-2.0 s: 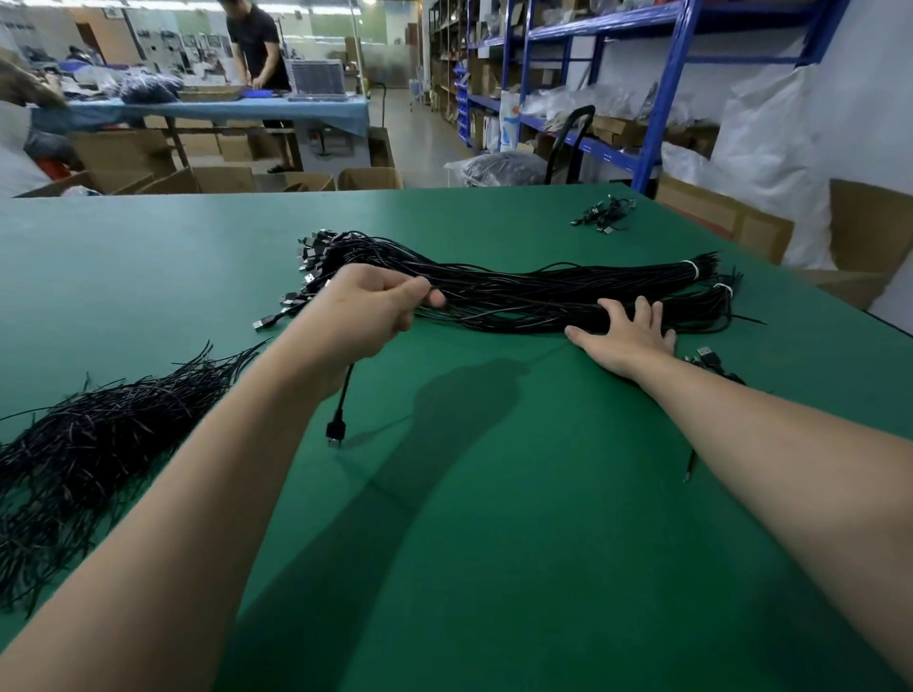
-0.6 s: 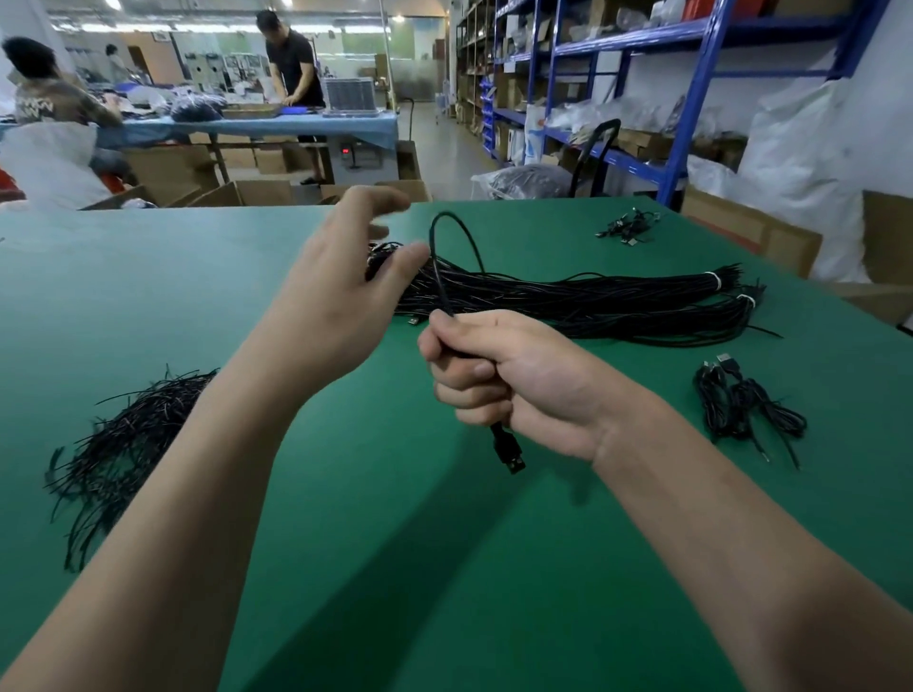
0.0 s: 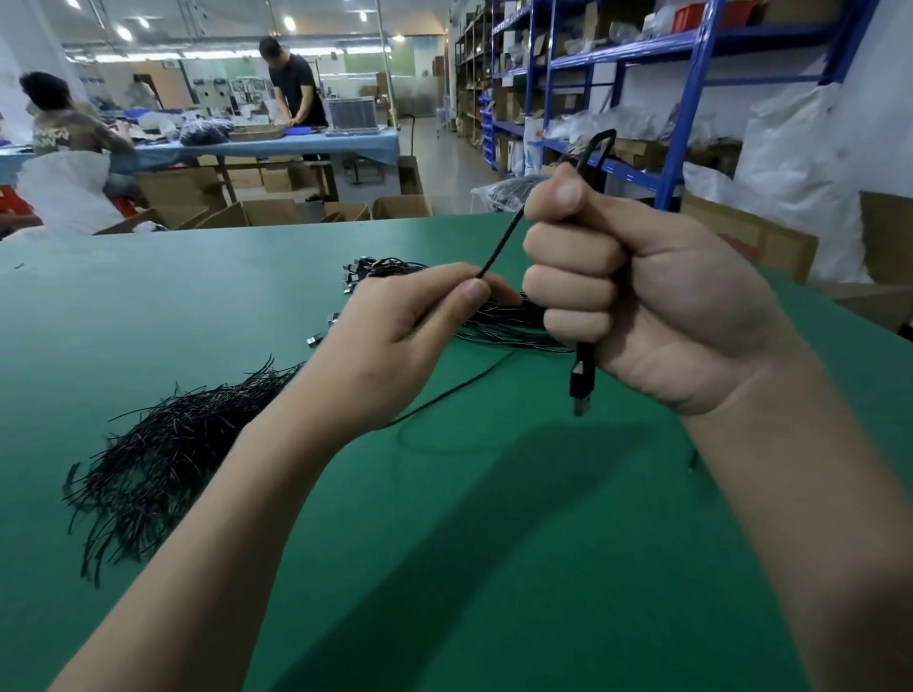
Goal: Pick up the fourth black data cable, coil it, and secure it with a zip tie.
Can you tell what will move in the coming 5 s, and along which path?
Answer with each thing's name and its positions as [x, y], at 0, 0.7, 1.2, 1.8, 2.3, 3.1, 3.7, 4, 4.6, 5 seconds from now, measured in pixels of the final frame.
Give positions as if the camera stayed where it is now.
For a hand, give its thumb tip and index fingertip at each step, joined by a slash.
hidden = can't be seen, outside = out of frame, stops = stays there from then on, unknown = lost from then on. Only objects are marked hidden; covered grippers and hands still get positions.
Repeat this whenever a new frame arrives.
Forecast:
black USB data cable: [492, 261] [528, 286] [484, 313] [566, 271] [517, 329] [572, 266] [503, 274] [451, 308] [519, 374] [479, 328]
left hand: [483, 282]/[505, 318] [525, 344]/[501, 368] [481, 267]/[437, 313] [531, 345]/[537, 366] [489, 299]/[469, 323] [534, 351]/[540, 383] [510, 305]/[495, 319] [469, 312]/[452, 319] [511, 353]/[476, 357] [478, 319]/[465, 330]
right hand: [557, 177]/[563, 209] [510, 240]/[480, 279] [487, 277]/[464, 376] [557, 208]/[515, 247] [484, 261]/[483, 371] [562, 178]/[527, 212] [476, 267]/[496, 315] [444, 303]/[454, 372] [503, 387]/[499, 413] [490, 331]/[476, 359]

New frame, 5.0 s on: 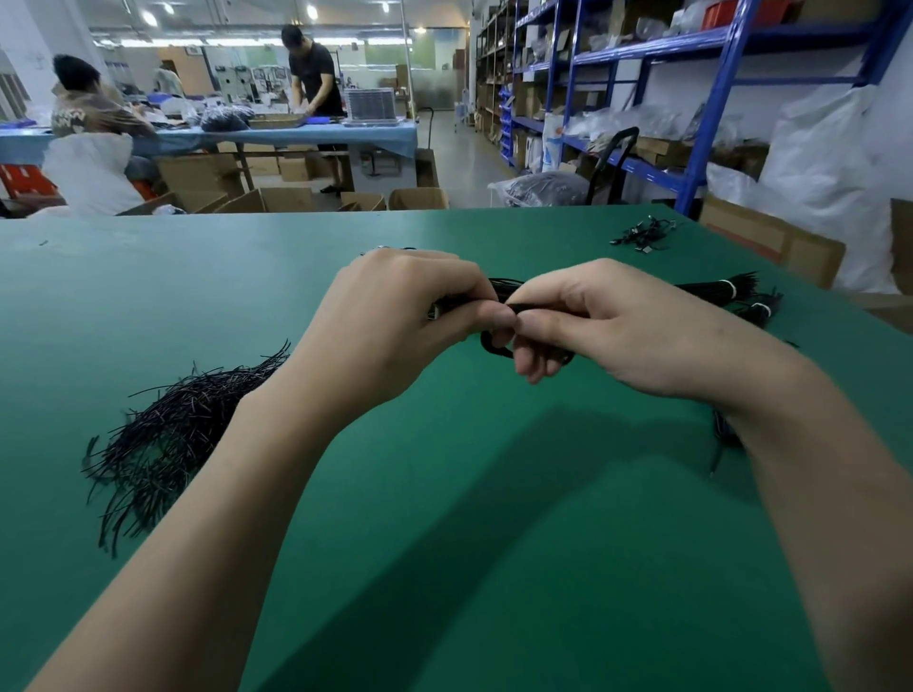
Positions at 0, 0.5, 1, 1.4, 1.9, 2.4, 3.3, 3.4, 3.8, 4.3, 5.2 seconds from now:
black USB data cable: [508, 317] [503, 343] [499, 332] [471, 244] [547, 258] [558, 264] [500, 285] [497, 288] [492, 300] [478, 305] [470, 327]
left hand: [508, 307]/[492, 319] [497, 326]/[492, 367] [498, 300]/[476, 358] [452, 230]/[465, 285] [515, 284]/[526, 318] [529, 288]/[552, 318] [511, 281]/[524, 293] [506, 282]/[522, 294] [482, 269]/[504, 288] [473, 264]/[496, 278] [334, 333]/[331, 336]
right hand: [518, 321]/[502, 349] [498, 335]/[494, 362] [489, 323]/[475, 338] [520, 232]/[498, 299] [533, 227]/[498, 270] [540, 226]/[514, 280] [495, 304]/[489, 333] [488, 306]/[489, 342] [471, 307]/[470, 338] [473, 293]/[470, 339] [480, 336]/[472, 364]

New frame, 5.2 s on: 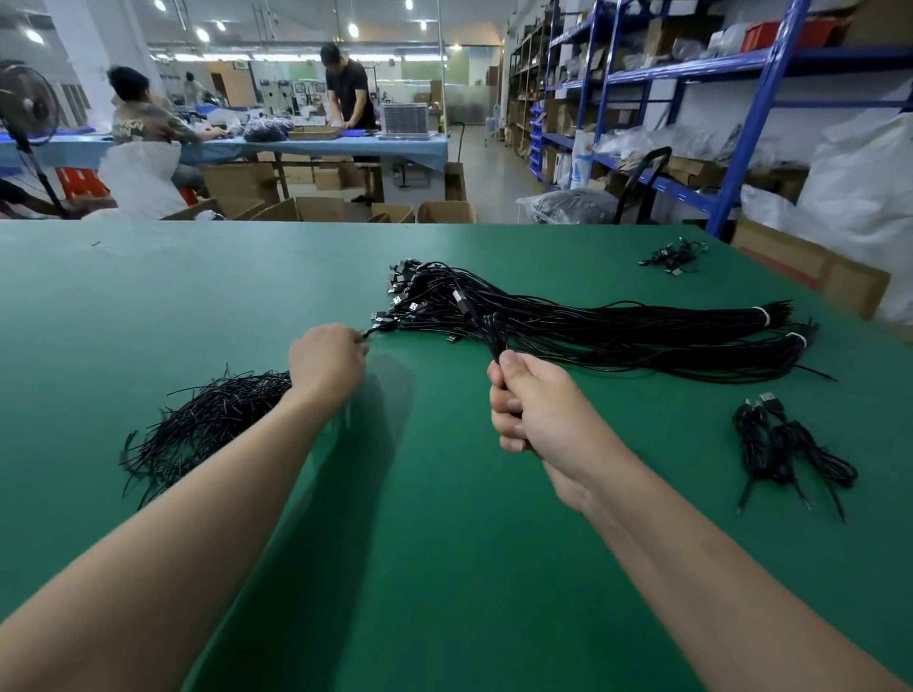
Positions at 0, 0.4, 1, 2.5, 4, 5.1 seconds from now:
black USB data cable: [495, 347] [498, 345] [502, 341] [503, 329] [484, 332] [479, 326]
black twist tie: hidden hidden [351, 330] [492, 363] [500, 324] [498, 324]
left hand: [360, 343]/[357, 346] [343, 358]/[349, 357] [349, 289]/[352, 291] [488, 368]/[505, 327] [477, 341]/[508, 322] [482, 329]/[506, 318]
right hand: [504, 356]/[496, 383] [503, 354]/[497, 383] [506, 350]/[499, 379] [506, 319]/[489, 358] [483, 345]/[466, 357] [485, 341]/[472, 363]

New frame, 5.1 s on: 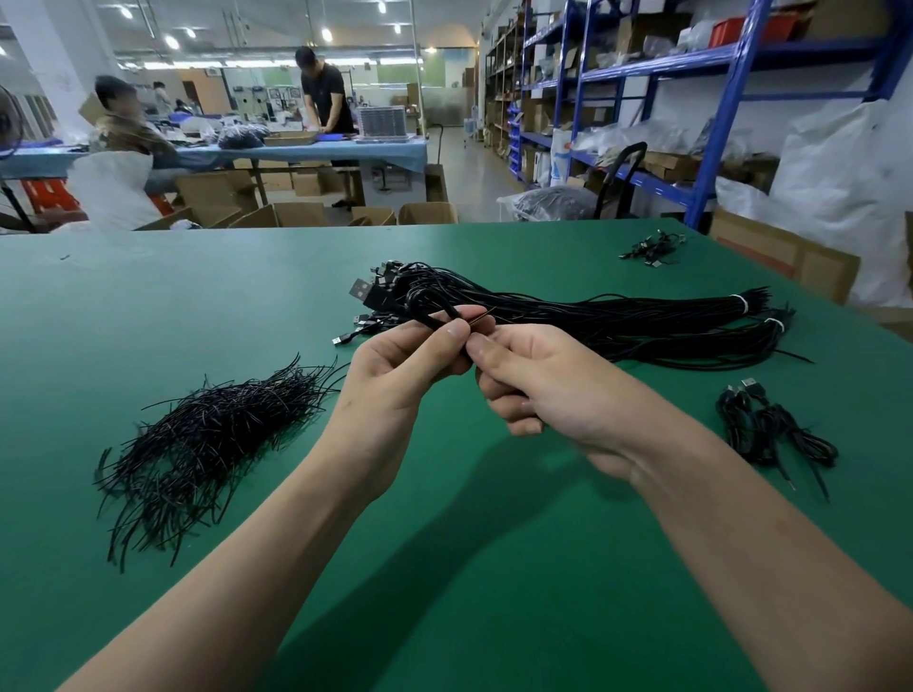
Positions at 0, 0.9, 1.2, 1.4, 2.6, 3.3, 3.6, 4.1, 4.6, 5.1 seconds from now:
black USB data cable: [459, 322] [468, 312] [478, 308] [476, 310] [477, 335] [479, 330] [469, 330] [469, 329] [479, 334] [473, 338]
black twist tie: [478, 320] [481, 302] [487, 301] [482, 310] [485, 321] [489, 320] [483, 319] [484, 315] [494, 317] [494, 329]
left hand: [461, 326]/[485, 314] [460, 317]/[468, 326] [468, 319]/[476, 316] [469, 319]/[478, 323] [485, 336]/[496, 343] [488, 325]/[510, 313] [476, 324]/[504, 320] [472, 327]/[490, 301] [483, 336]/[498, 317] [486, 346]/[498, 324]
right hand: [466, 338]/[454, 361] [471, 327]/[462, 364] [478, 325]/[483, 368] [479, 330]/[478, 352] [486, 293]/[520, 342] [497, 282]/[493, 331] [488, 277]/[483, 333] [492, 314]/[493, 327] [493, 325]/[508, 339] [496, 324]/[498, 347]

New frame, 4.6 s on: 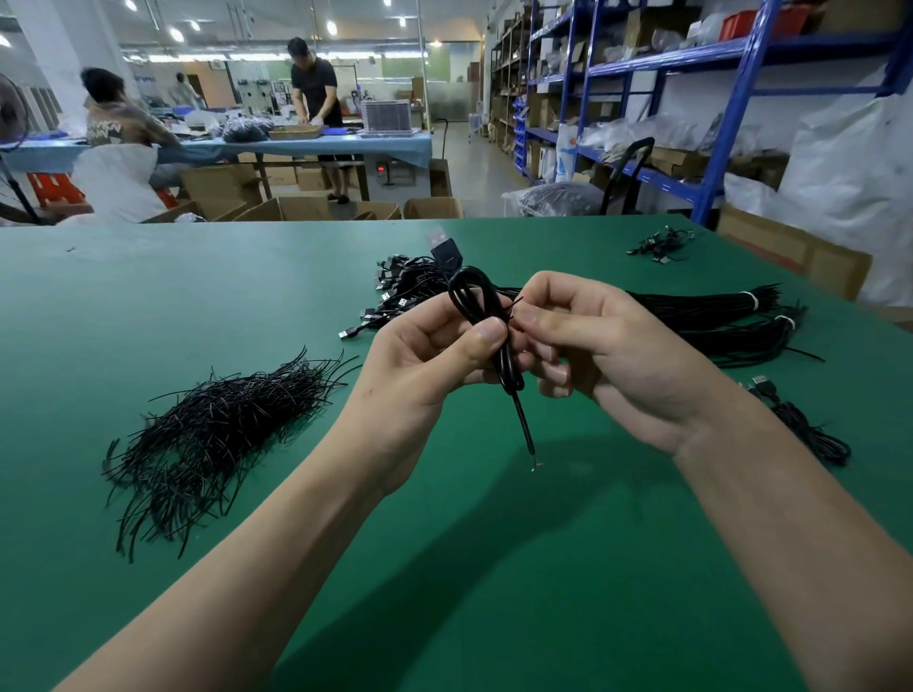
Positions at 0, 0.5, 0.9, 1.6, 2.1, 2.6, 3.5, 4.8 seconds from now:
black USB data cable: [494, 325] [487, 330] [493, 341] [477, 316] [470, 311] [469, 315] [499, 331] [511, 322]
black twist tie: [509, 308] [509, 320] [503, 328] [491, 309] [483, 304] [480, 317] [512, 328] [521, 311]
left hand: [498, 327]/[513, 309] [501, 337]/[513, 316] [504, 345]/[512, 329] [475, 322]/[504, 301] [479, 317]/[497, 300] [474, 315]/[487, 303] [498, 331]/[487, 317] [513, 317]/[500, 362]
right hand: [508, 317]/[523, 330] [511, 315]/[513, 339] [501, 309]/[536, 358] [499, 310]/[521, 345] [496, 302]/[520, 336] [486, 325]/[514, 343] [512, 284]/[515, 354] [539, 276]/[563, 351]

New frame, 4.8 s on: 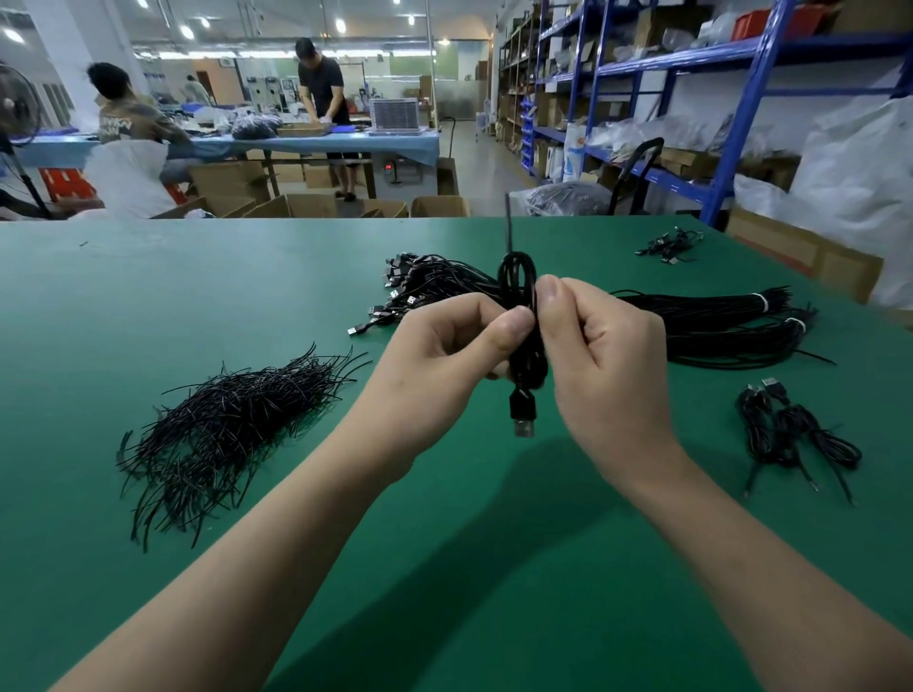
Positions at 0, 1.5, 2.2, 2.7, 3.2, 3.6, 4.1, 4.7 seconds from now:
black USB data cable: [525, 320] [521, 322] [511, 305] [520, 315] [509, 314] [495, 308] [500, 333] [572, 410]
black twist tie: [535, 310] [529, 312] [522, 305] [532, 308] [516, 296] [505, 302] [510, 324] [573, 408]
left hand: [527, 315]/[513, 360] [521, 310]/[517, 350] [514, 314]/[500, 332] [525, 318]/[513, 304] [480, 324]/[500, 284] [498, 296]/[489, 342] [503, 324]/[500, 362] [543, 411]/[562, 402]
right hand: [553, 275]/[576, 350] [551, 275]/[557, 336] [530, 274]/[530, 335] [540, 270]/[564, 333] [517, 300]/[537, 327] [512, 293]/[531, 334] [515, 323]/[530, 345] [570, 414]/[574, 422]

